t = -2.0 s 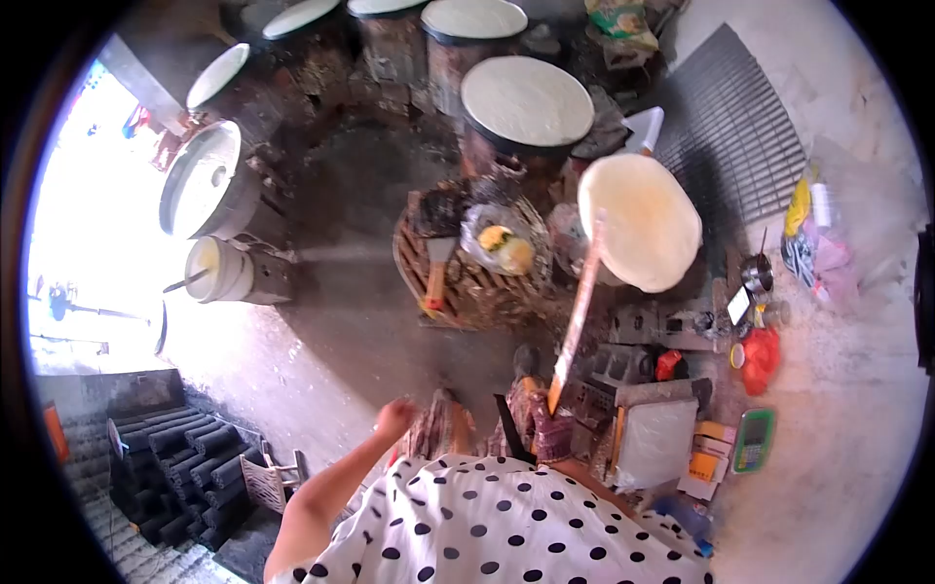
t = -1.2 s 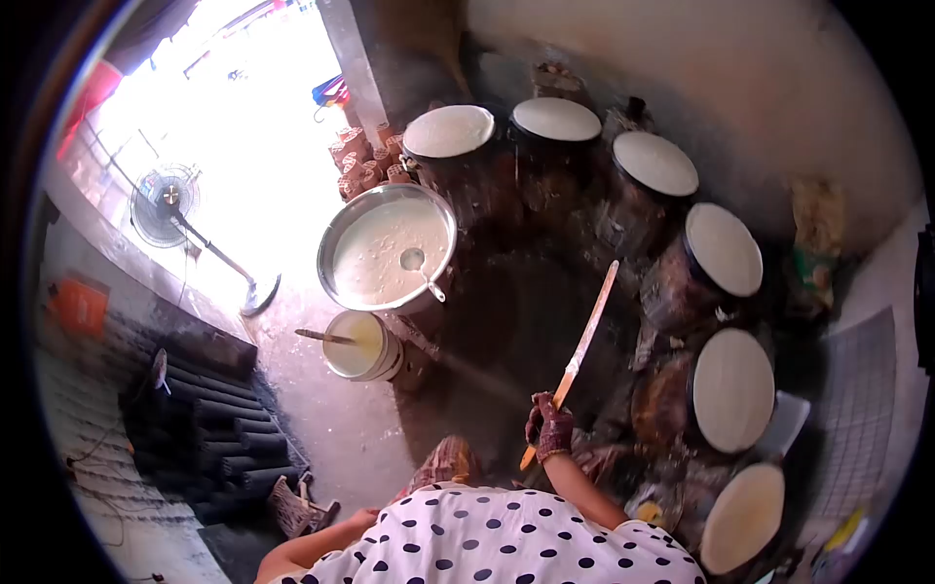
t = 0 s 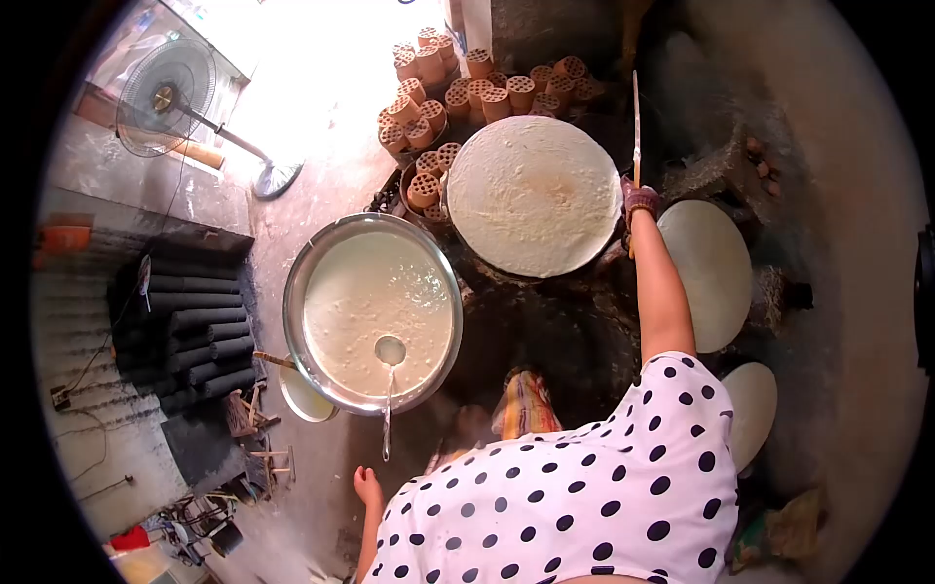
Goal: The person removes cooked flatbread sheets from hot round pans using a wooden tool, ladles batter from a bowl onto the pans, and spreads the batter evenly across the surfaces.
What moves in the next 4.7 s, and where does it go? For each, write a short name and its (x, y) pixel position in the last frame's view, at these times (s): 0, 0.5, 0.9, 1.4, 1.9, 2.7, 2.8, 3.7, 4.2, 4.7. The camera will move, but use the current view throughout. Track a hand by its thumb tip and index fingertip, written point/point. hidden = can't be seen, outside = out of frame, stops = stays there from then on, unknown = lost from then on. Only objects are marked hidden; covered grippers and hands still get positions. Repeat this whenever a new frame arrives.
long wooden spatula: (637, 158) (610, 129) (648, 193) outside outside outside outside outside outside (588, 557)
round flatbread sheet with browned center: (533, 196) (530, 192) (539, 193) (590, 527) outside outside outside outside stops
left hand: (368, 469)/(362, 465) (374, 448)/(365, 439) (361, 437)/(353, 426) (445, 421)/(455, 410) (523, 547)/(537, 541) outside outside outside outside (511, 574)/(496, 575)
right hand: (620, 176)/(631, 194) (603, 192)/(615, 197) (623, 219)/(627, 234) outside/(578, 577) outside outside outside outside outside outside

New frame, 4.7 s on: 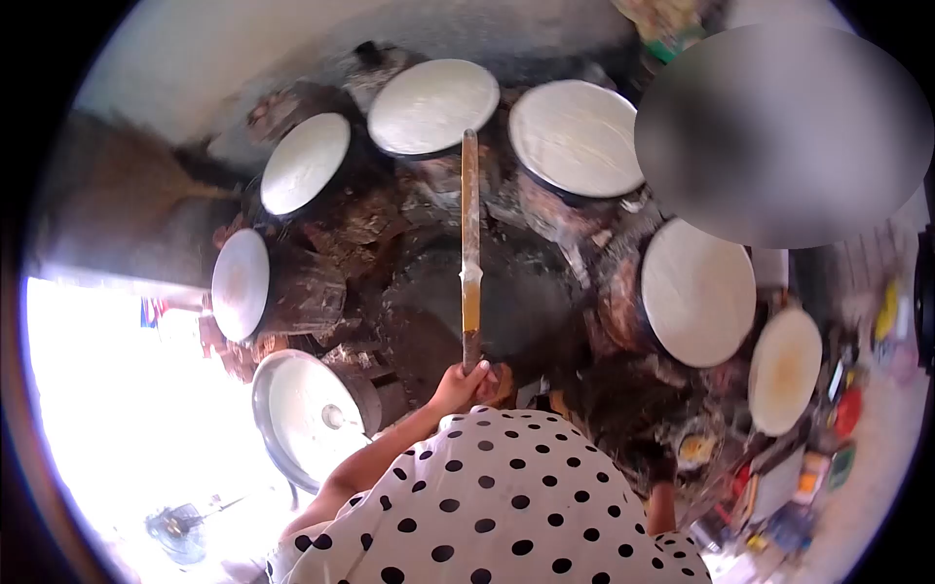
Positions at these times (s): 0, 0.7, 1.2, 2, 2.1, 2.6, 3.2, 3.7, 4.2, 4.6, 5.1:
long wooden spatula: (470, 260) (257, 365) (240, 383) (253, 407) (249, 408) (243, 388) (272, 313) (316, 270) (466, 295) (302, 268) (222, 347)
dark wiping pad: (643, 456) (315, 234) (264, 237) (248, 337) (257, 307) (232, 237) (409, 284) (558, 463) (606, 495) hidden hidden
left hand: (484, 362)/(489, 381) (308, 374)/(324, 375) (269, 360)/(281, 352) (271, 367)/(280, 353) (269, 367)/(278, 353) (270, 361)/(283, 353) (316, 358)/(329, 369) (342, 365)/(344, 368) (456, 404)/(452, 414) (295, 509)/(294, 493) (197, 468)/(205, 437)
right hand: (642, 445)/(652, 438) (311, 243)/(315, 238) (262, 247)/(249, 228) (250, 327)/(249, 338) (263, 293)/(263, 305) (246, 234)/(243, 231) (426, 287)/(439, 287) (581, 462)/(586, 459) (516, 410)/(512, 388) (347, 326)/(353, 325) (255, 329)/(260, 326)

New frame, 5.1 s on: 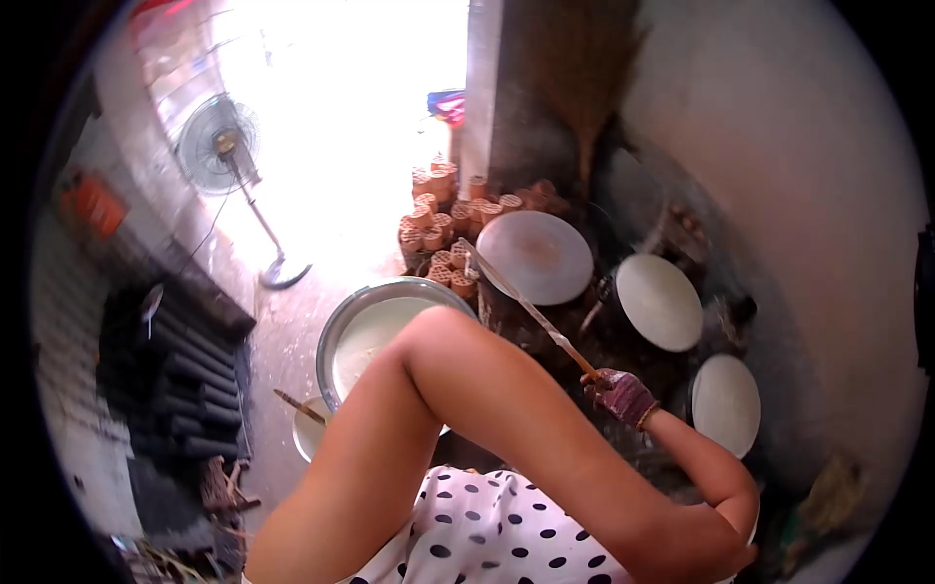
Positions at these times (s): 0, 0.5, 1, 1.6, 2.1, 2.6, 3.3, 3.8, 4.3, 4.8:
long wooden spatula: (544, 321) (475, 370) (480, 364) (469, 379) (462, 389) (424, 275) (502, 325) (633, 281) (614, 278) (595, 274)
metal ladle: (429, 414) (429, 414) (430, 416) (416, 391) (423, 376) (306, 278) (433, 320) (554, 244) (567, 247) (503, 224)
left hand: outside/(692, 578) (666, 429)/(677, 426) (430, 434)/(434, 441) (417, 396)/(422, 399) (423, 378)/(427, 375) (313, 302)/(321, 289) (436, 328)/(443, 321) (561, 245)/(565, 244) (575, 246)/(578, 248) (516, 233)/(509, 226)
right hand: (588, 385)/(584, 381) (536, 399)/(528, 399) (514, 381)/(512, 383) (505, 385)/(491, 378) (494, 410)/(484, 395) (479, 323)/(469, 306) (541, 360)/(536, 336) (650, 322)/(653, 305) (628, 309)/(631, 296) (595, 305)/(599, 299)

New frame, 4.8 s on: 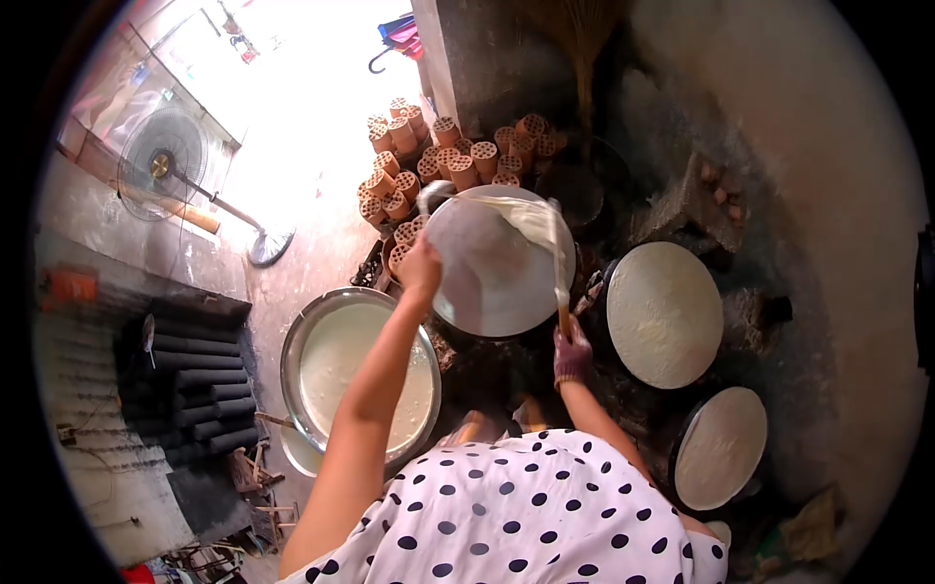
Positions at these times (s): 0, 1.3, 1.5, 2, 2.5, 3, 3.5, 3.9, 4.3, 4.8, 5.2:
long wooden spatula: (561, 280) (522, 251) (518, 247) (495, 255) (513, 260) (508, 247) (502, 276) (549, 296) (458, 322) (464, 329) (486, 332)
metal ladle: (425, 222) (385, 359) (387, 363) (385, 372) (383, 380) (392, 393) (396, 415) (394, 421) (375, 434) (346, 446) (361, 431)
left hand: (431, 245)/(426, 232) (386, 385)/(392, 370) (389, 389)/(395, 373) (389, 398)/(393, 381) (387, 405)/(392, 391) (397, 414)/(401, 401) (403, 434)/(408, 422) (397, 441)/(402, 430) (378, 453)/(384, 441) (349, 466)/(354, 454) (363, 452)/(369, 439)
right hand: (556, 328)/(566, 315) (540, 285)/(542, 274) (537, 288)/(544, 281) (529, 289)/(530, 274) (541, 283)/(538, 265) (540, 272)/(535, 255) (554, 275)/(542, 263) (600, 311)/(592, 293) (470, 361)/(467, 363) (470, 367)/(469, 374) (491, 369)/(488, 378)

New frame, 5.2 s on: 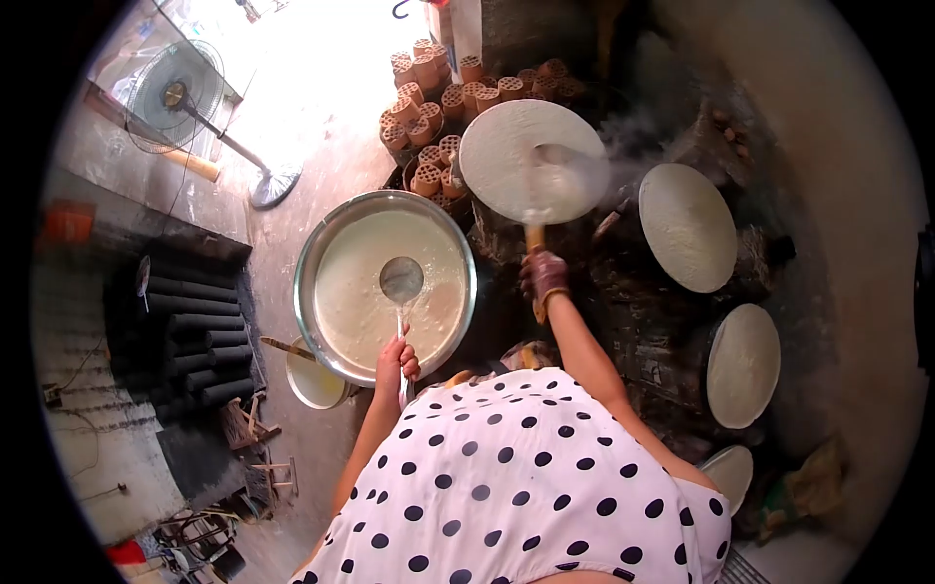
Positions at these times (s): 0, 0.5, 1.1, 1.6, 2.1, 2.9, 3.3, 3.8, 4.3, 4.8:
long wooden spatula: (533, 216) (578, 203) (600, 167) (581, 199) (578, 207) (574, 285) (571, 322) (663, 469) (735, 437) (772, 473)
metal ladle: (400, 314) (457, 281) (471, 274) (474, 271) (503, 202) (509, 218) (559, 310) (665, 385) (689, 418) (695, 447)
round pale flatbread sheet: (729, 474) (729, 474) (729, 474) (729, 474) (729, 474) (729, 474) (729, 474) (729, 474) (689, 478) (706, 506)
left hand: (402, 338)/(408, 325) (456, 305)/(462, 293) (473, 298)/(478, 286) (476, 299)/(481, 285) (503, 216)/(510, 212) (505, 231)/(514, 224) (540, 326)/(551, 320) (636, 399)/(645, 393) (673, 430)/(676, 420) (684, 454)/(683, 449)
right hand: (537, 254)/(533, 264) (590, 242)/(588, 251) (617, 204)/(618, 196) (594, 224)/(591, 221) (600, 245)/(597, 228) (587, 239)/(587, 238) (577, 357)/(580, 355) (622, 491)/(619, 496) (716, 459)/(718, 466) (747, 499)/(743, 503)

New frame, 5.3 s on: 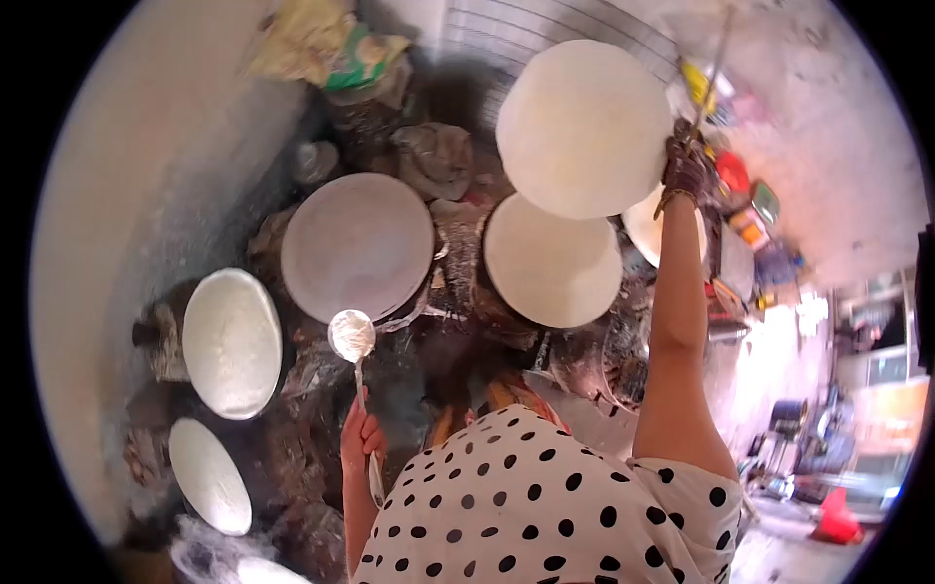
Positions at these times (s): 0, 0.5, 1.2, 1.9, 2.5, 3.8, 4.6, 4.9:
long wooden spatula: (707, 99) (705, 275) (486, 320) (465, 578) outside (453, 358) (420, 230) (417, 242)
metal ladle: (359, 377) (466, 319) (468, 505) (476, 582) outside (356, 382) (355, 214) (270, 239)
round pale flatbread sheet: (584, 128) (657, 217) stops
left hand: (358, 401)/(366, 384) (462, 353)/(466, 333) (476, 528)/(473, 510) (483, 580)/(480, 577) outside (355, 390)/(360, 375) (356, 224)/(356, 225) (284, 262)/(281, 249)
right hand: (669, 141)/(667, 155) (683, 261)/(681, 267) (549, 358)/(546, 353) (466, 569)/(460, 563) outside (518, 370)/(512, 355) (434, 269)/(440, 258) (414, 281)/(422, 268)

